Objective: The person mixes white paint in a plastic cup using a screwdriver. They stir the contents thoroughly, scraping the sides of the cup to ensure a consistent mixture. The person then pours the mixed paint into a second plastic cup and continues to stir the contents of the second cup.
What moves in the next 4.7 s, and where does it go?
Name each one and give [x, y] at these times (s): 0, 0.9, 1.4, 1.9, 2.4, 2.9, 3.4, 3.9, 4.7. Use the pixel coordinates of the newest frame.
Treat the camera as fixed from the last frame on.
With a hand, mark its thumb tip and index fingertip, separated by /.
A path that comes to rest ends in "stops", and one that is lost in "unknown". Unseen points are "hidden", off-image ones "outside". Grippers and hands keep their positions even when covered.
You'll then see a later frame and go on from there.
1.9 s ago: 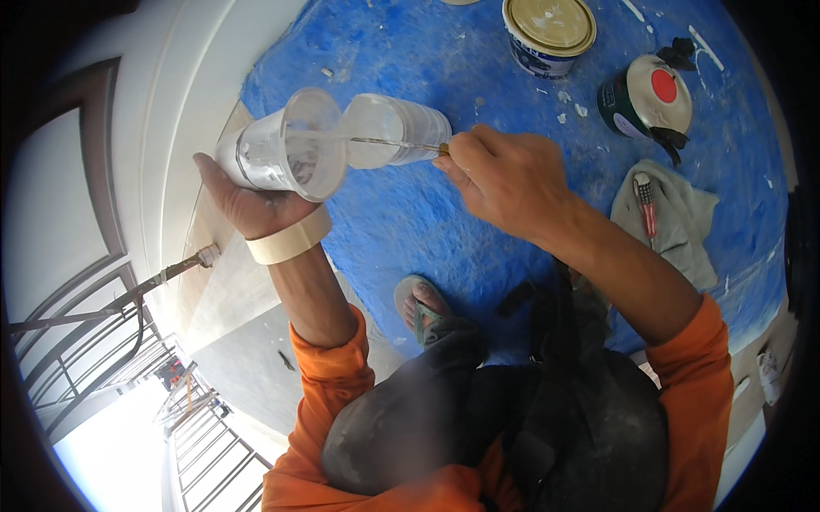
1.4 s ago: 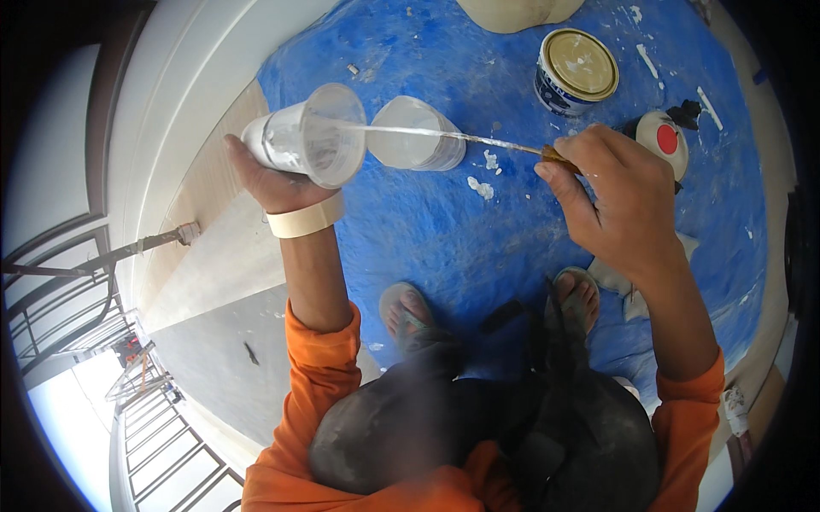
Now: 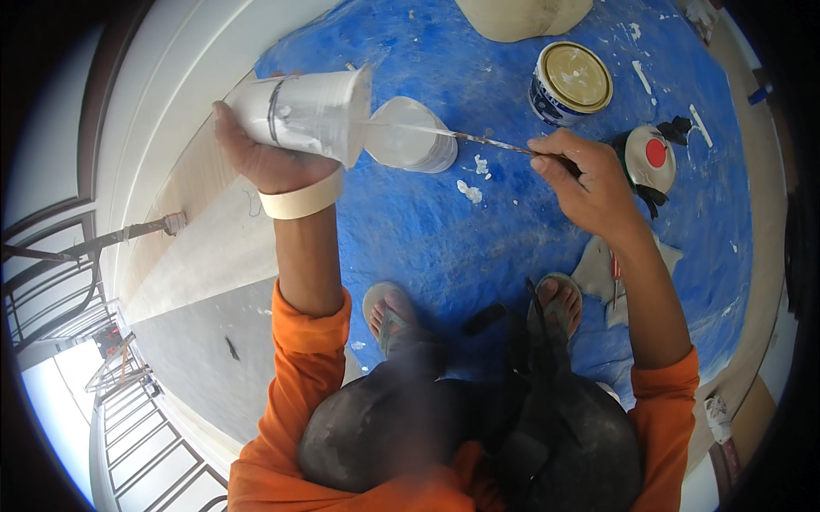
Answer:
plastic cup with black line: [305, 115] [309, 113] [313, 107] [322, 130] [338, 137] [328, 142] [377, 88] [413, 91] [382, 98]
white ribbed cup of paint: [410, 134] [410, 134] [410, 134] [410, 134] [410, 134] [410, 134] [410, 134] [410, 134] [439, 153]
long screwdriver with brown handle: [480, 140] [452, 150] [509, 134] [434, 117] [421, 131] [415, 125] [407, 126] [413, 130] [444, 166]
left hand: [209, 112]/[268, 76] [204, 120]/[266, 59] [216, 119]/[259, 71] [245, 142]/[281, 96] [288, 152]/[314, 118] [321, 178]/[337, 155] [399, 121]/[375, 99] [424, 125]/[390, 99] [481, 184]/[440, 128]
right hand: [537, 162]/[534, 148] [493, 166]/[489, 163] [581, 148]/[578, 136] [469, 107]/[464, 98] [418, 132]/[430, 117] [414, 120]/[432, 108] [405, 125]/[416, 112] [407, 125]/[419, 113] [439, 160]/[450, 145]

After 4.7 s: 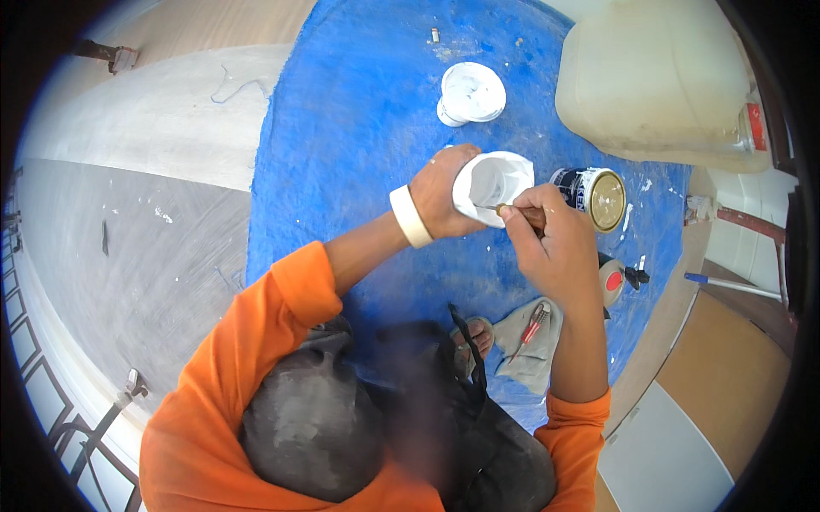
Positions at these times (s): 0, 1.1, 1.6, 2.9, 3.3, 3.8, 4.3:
white ribbed cup of paint: [492, 188] [435, 288] stops
long screwdriver with brown handle: [506, 211] [451, 289] [456, 279] [447, 298] stops
left hand: [487, 225]/[488, 158] [415, 299]/[434, 243] [421, 308]/[453, 251] [429, 304]/[451, 272] [422, 301]/[440, 257] stops
right hand: [509, 206]/[521, 199] [454, 303]/[467, 299] [455, 289]/[470, 285] [448, 302]/[461, 294] [448, 307]/[459, 300] [462, 312]/[471, 306] [453, 312]/[463, 306]

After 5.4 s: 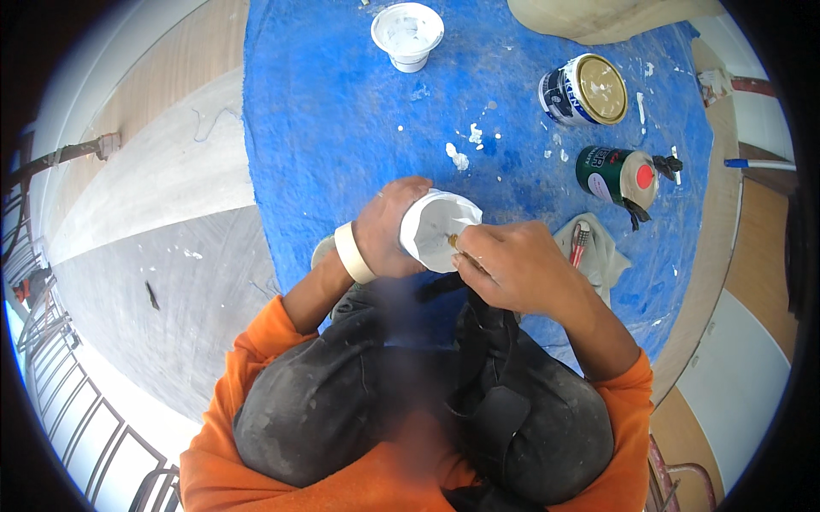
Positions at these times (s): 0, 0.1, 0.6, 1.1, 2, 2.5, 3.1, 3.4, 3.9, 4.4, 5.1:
white ribbed cup of paint: [439, 230] [441, 231] [451, 218] [458, 216] [442, 218] stops
long screwdriver with brown handle: [455, 241] [462, 230] [481, 224] [486, 230] [456, 236] [461, 228] [445, 224] [454, 205] [450, 206] [443, 221] [456, 225]
left hand: [431, 254]/[431, 190] [431, 255]/[432, 189] [445, 256]/[459, 193] [449, 249]/[454, 184] [440, 244]/[445, 187] [435, 245]/[445, 195] [441, 246]/[451, 195] [447, 246]/[452, 192] [445, 247]/[451, 191] stops
right hand: [460, 260]/[470, 247] [470, 244]/[481, 235] [483, 242]/[492, 233] [481, 234]/[489, 219] [460, 240]/[472, 227] [458, 233]/[470, 220] [453, 237]/[461, 219] stops

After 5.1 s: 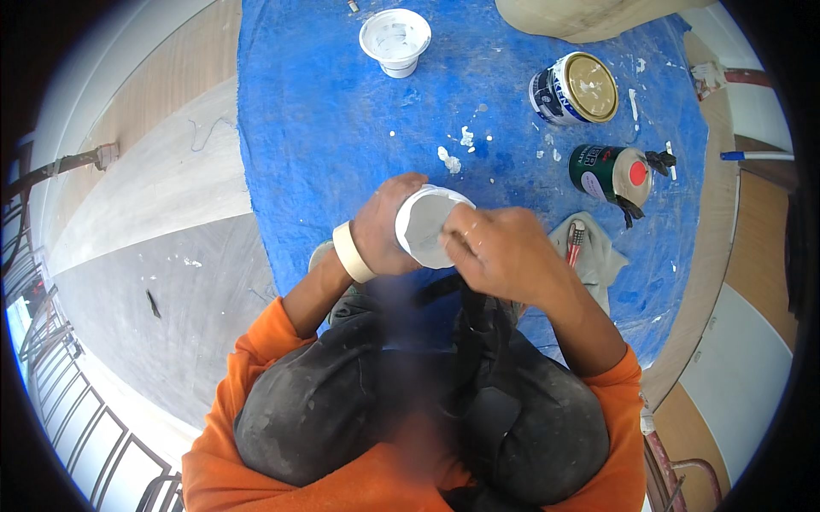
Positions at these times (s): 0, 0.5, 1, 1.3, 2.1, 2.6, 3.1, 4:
white ribbed cup of paint: [433, 227] [435, 227] [435, 226] [436, 226] [438, 226] [440, 226] [442, 226] [462, 212]
long screwdriver with brown handle: [446, 232] [452, 218] [446, 211] [451, 218] [456, 211] [445, 206] [430, 226] [468, 206]
left hand: [436, 253]/[436, 194] [436, 252]/[435, 192] [438, 254]/[437, 194] [436, 252]/[438, 192] [434, 254]/[435, 190] [435, 255]/[437, 186] [433, 257]/[439, 194] [455, 247]/[459, 177]
right hand: [443, 237]/[453, 224] [447, 232]/[458, 221] [442, 236]/[453, 226] [445, 231]/[456, 223] [449, 225]/[460, 214] [444, 228]/[455, 216] [436, 247]/[443, 234] [453, 218]/[461, 201]

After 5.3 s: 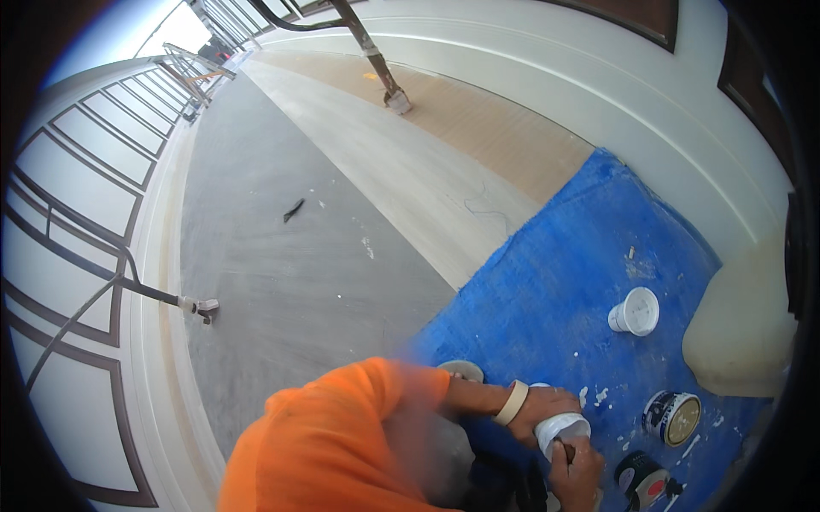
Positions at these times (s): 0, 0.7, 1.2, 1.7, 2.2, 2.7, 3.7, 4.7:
long screwdriver with brown handle: [564, 445] [581, 437] [563, 436] [556, 442] [569, 437] [584, 430] [557, 436] [554, 438]
right hand: [563, 445]/[572, 437] [578, 435]/[585, 434] [566, 436]/[572, 438] [560, 443]/[568, 445] [564, 443]/[571, 443] [574, 435]/[582, 435] [554, 447]/[563, 446] [554, 446]/[563, 446]

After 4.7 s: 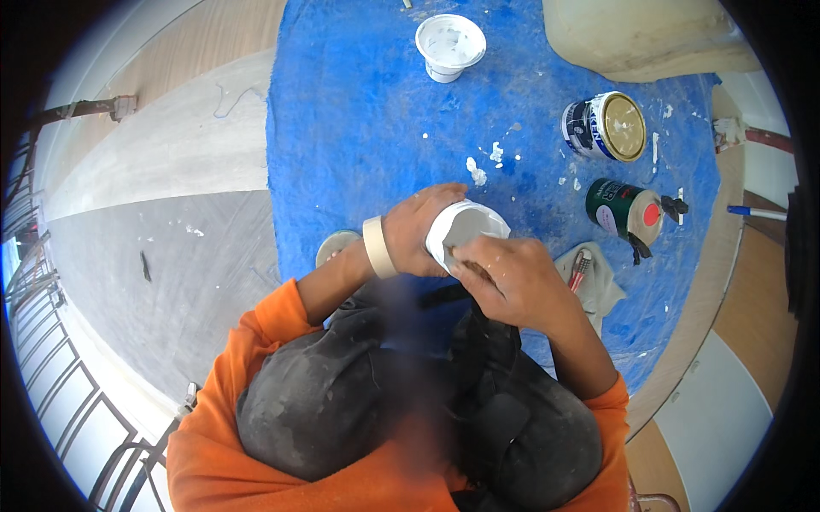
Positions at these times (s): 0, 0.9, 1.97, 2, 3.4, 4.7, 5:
long screwdriver with brown handle: [456, 253] [492, 240] [469, 257] [472, 246] [478, 245] [490, 223] [483, 239]
right hand: [465, 262]/[477, 253] [495, 244]/[504, 237] [478, 257]/[488, 246] [477, 258]/[487, 247] [482, 256]/[491, 245] [490, 234]/[504, 227] [481, 251]/[493, 243]

